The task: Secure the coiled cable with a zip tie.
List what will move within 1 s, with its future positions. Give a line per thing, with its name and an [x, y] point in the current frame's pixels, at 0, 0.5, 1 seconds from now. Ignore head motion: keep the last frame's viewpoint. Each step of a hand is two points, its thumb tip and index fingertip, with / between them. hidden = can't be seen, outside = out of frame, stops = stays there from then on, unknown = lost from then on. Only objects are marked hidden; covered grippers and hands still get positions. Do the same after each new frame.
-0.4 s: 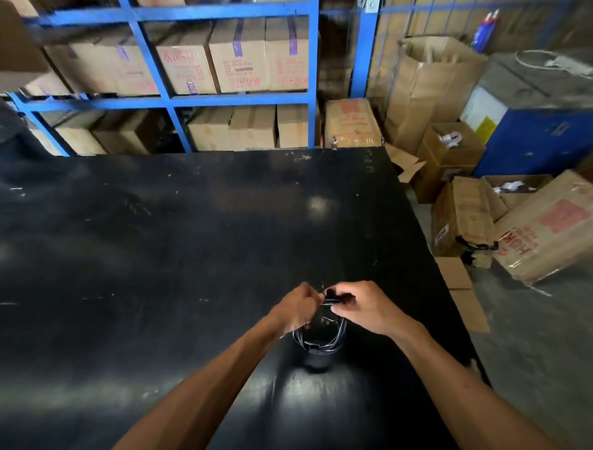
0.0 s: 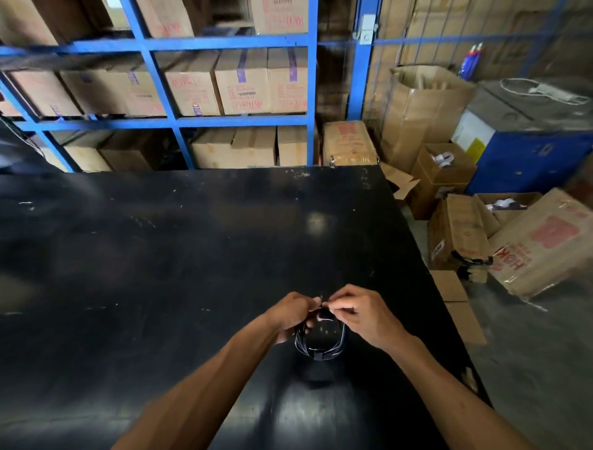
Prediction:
coiled black cable: [320, 332] [318, 328] [333, 313]
left hand: [319, 301]/[325, 313] [316, 293]/[320, 304] [322, 330]/[320, 324]
right hand: [333, 310]/[326, 305] [329, 313]/[327, 301] [358, 299]/[359, 301]

